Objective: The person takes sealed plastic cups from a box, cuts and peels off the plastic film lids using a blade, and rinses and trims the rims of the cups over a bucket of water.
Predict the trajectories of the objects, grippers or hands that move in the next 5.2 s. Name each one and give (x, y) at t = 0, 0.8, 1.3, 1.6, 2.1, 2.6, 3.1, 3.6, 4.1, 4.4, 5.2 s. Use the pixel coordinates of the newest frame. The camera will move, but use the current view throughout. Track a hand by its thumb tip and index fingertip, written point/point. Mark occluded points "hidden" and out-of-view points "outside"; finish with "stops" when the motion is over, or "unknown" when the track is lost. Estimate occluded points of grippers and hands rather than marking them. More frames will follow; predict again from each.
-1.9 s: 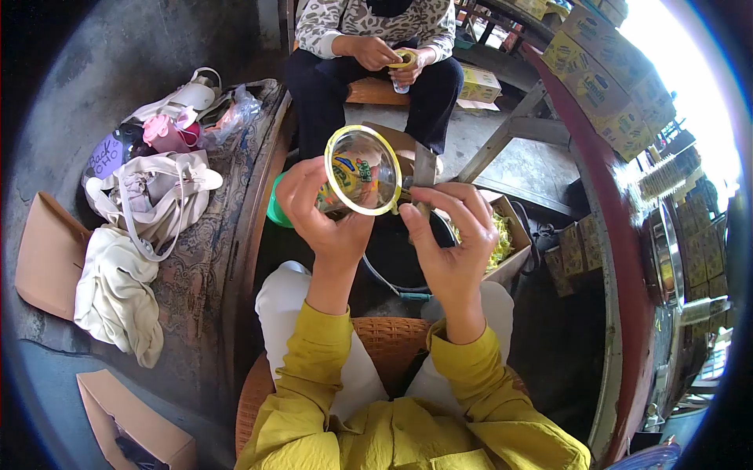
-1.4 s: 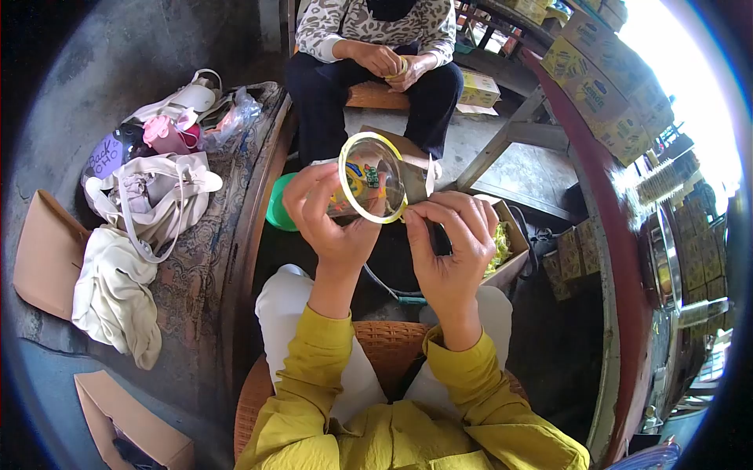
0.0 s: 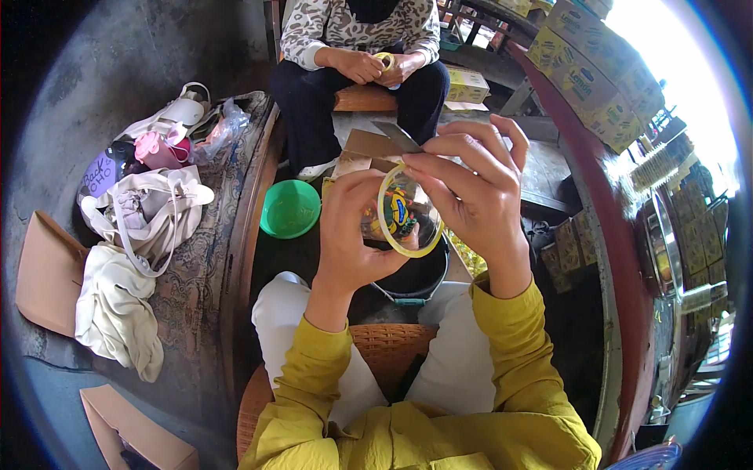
clear plastic cup with open yellow rim: (402, 211) (389, 191) (401, 215) (428, 230) (372, 217) (414, 206) (425, 208) (428, 207) (500, 140) (659, 88) hidden
flat metal blade: (402, 141) (493, 134) (655, 206) (685, 230) (526, 189) hidden hidden hidden (497, 220) (477, 234) (479, 225)
left hand: (417, 227)/(388, 182) (400, 216)/(379, 172) (410, 237)/(396, 199) (437, 255)/(426, 214) (387, 238)/(366, 203) (426, 228)/(408, 193) (436, 229)/(421, 194) (438, 228)/(423, 192) (505, 175)/(494, 125) (665, 97)/(651, 67) unknown
right hand: (421, 177)/(419, 167) (494, 155)/(498, 154) (695, 196)/(697, 195) (685, 211)/(686, 208) (511, 205)/(524, 203) (511, 216)/(523, 211) (517, 214)/(523, 213) (507, 200)/(520, 202) (496, 221)/(495, 215) (477, 234)/(474, 229) (478, 225)/(477, 218)

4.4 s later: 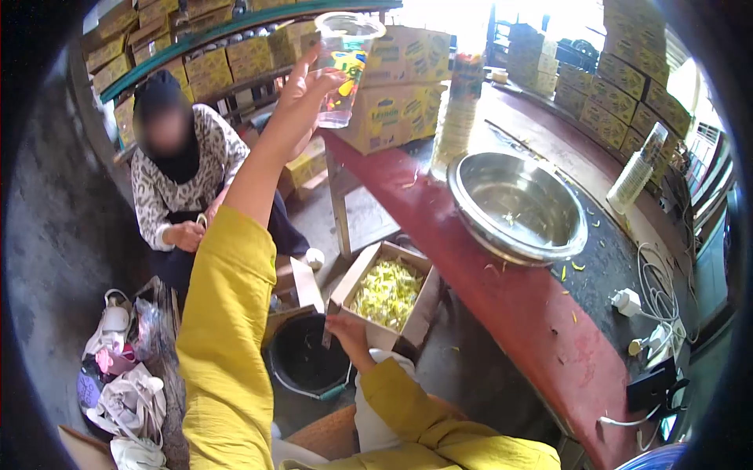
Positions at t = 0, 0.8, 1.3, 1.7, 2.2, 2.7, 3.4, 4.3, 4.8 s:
flat metal blade: (329, 323) (321, 318) (320, 318) (319, 319) (319, 320) (324, 319) (513, 144) hidden hidden
left hand: (340, 76)/(326, 53) outside outside unknown

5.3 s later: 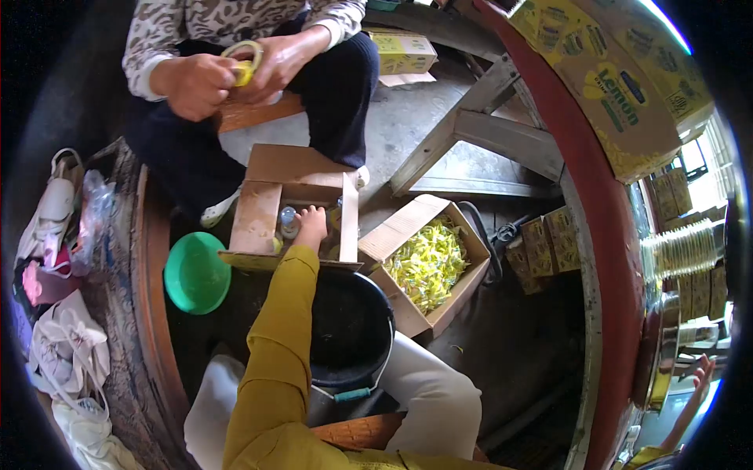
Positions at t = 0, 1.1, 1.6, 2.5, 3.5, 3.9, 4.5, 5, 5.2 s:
flat metal blade: hidden hidden hidden (365, 373) (310, 407) (310, 404) (304, 400) (316, 398) (326, 405)
plastic cup with yellow lemon film lid: hidden (314, 196) (279, 376) (295, 412) (297, 389) (298, 392) (300, 389) (287, 373) (290, 374)
left hand: (318, 230)/(318, 212) (325, 214)/(303, 172) (322, 389)/(188, 327) (320, 421)/(237, 384) (318, 401)/(246, 359) (320, 402)/(251, 363) (321, 401)/(253, 359) (308, 385)/(241, 344) (306, 388)/(242, 343)
right hand: (702, 371)/(698, 364) (697, 368)/(702, 359) (699, 349)/(706, 335) (361, 389)/(376, 353) (327, 413)/(311, 406) (328, 413)/(310, 405) (333, 413)/(313, 405) (345, 410)/(326, 402) (355, 412)/(340, 402)

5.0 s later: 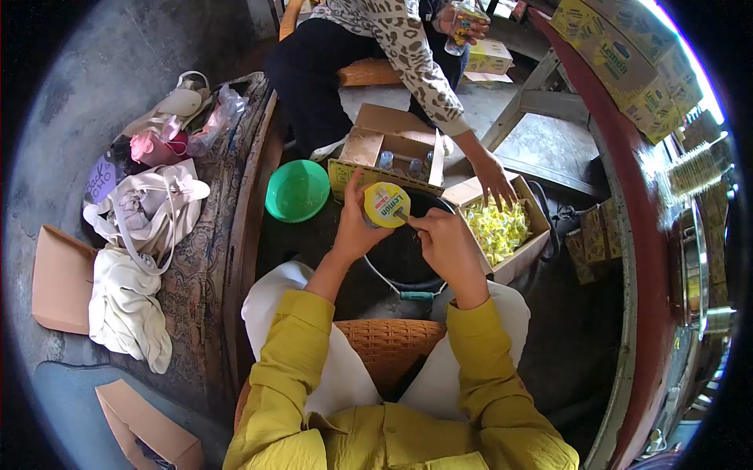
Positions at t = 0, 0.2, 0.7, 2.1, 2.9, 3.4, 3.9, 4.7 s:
flat metal blade: (406, 217) (412, 225) (405, 222) (395, 229) (398, 226) (412, 223) (465, 202) (488, 205)
plastic cup with yellow lemon film lid: (385, 206) (386, 208) (393, 228) (393, 232) (394, 232) (391, 229) (405, 229) (382, 242)
left hand: (396, 227)/(360, 170) (393, 229)/(360, 171) (391, 253)/(371, 180) (392, 255)/(372, 179) (392, 253)/(370, 179) (391, 251)/(368, 179) (407, 251)/(389, 185) (398, 253)/(403, 200)
right hand: (425, 234)/(412, 224) (434, 237)/(424, 223) (427, 228)/(409, 218) (417, 235)/(394, 228) (421, 231)/(405, 227) (438, 221)/(425, 218) (482, 212)/(475, 202) (496, 212)/(492, 200)

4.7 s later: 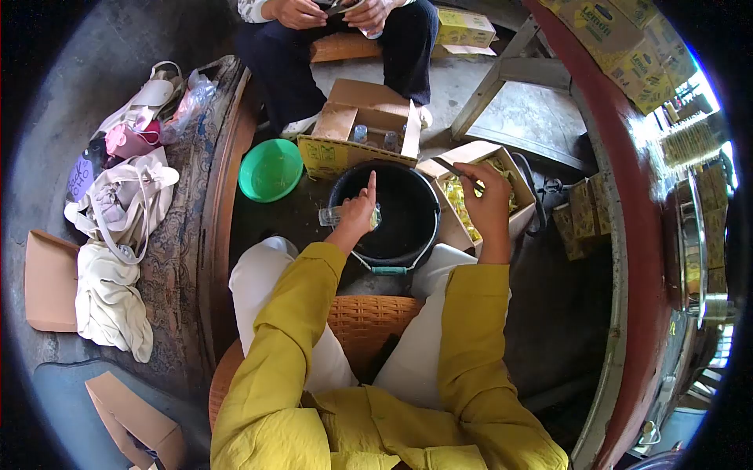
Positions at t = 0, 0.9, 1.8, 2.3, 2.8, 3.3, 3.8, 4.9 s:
flat metal blade: (454, 170) (448, 173) (436, 173) (438, 172) (438, 171) (437, 171) (423, 150) (358, 163)
plastic cup with yellow lemon film lid: (351, 216) (354, 209) (369, 194) (363, 222) (352, 226) (369, 230) (350, 179) (338, 181)
left hand: (369, 227)/(371, 171) (367, 209)/(370, 200) (369, 195)/(372, 182) (366, 224)/(367, 218) (356, 230)/(358, 226) (360, 237)/(362, 225) (353, 191)/(327, 158) (350, 204)/(318, 163)
right hand: (464, 178)/(458, 165) (458, 181)/(452, 167) (446, 181)/(440, 168) (447, 182)/(441, 169) (448, 180)/(442, 167) (448, 180)/(443, 165) (423, 174)/(434, 147) (391, 171)/(380, 161)

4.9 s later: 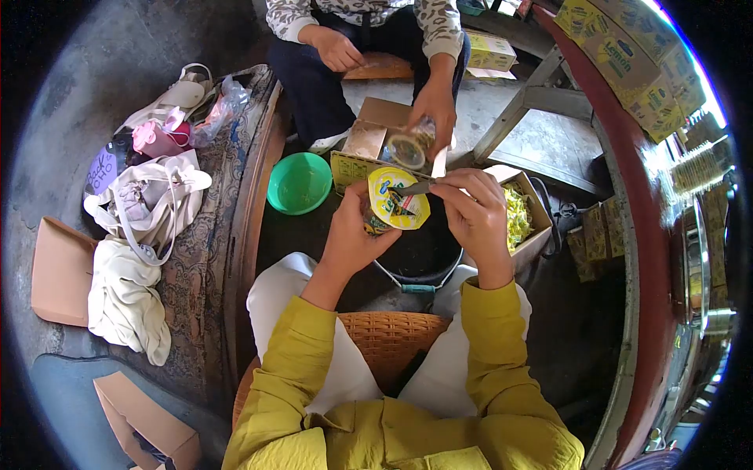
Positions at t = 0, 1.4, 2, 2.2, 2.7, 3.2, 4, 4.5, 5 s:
flat metal blade: (418, 188) (416, 199) (418, 202) (419, 204) (422, 205) (430, 199) (432, 203) (430, 206) (425, 200)
plastic cup with yellow lemon film lid: (393, 202) (392, 205) (390, 208) (388, 210) (392, 221) (401, 209) (402, 202) (402, 207) (396, 196)
left hand: (402, 225)/(375, 184) (401, 232)/(386, 195) (397, 235)/(394, 199) (396, 238)/(395, 204) (395, 239)/(408, 219) (397, 231)/(401, 193) (409, 228)/(397, 188) (406, 237)/(400, 198) (394, 222)/(382, 180)
right hand: (447, 197)/(439, 188) (434, 198)/(438, 165) (441, 200)/(447, 166) (441, 201)/(447, 168) (440, 204)/(451, 167) (454, 199)/(461, 165) (449, 208)/(445, 189) (447, 210)/(441, 186) (452, 205)/(448, 199)

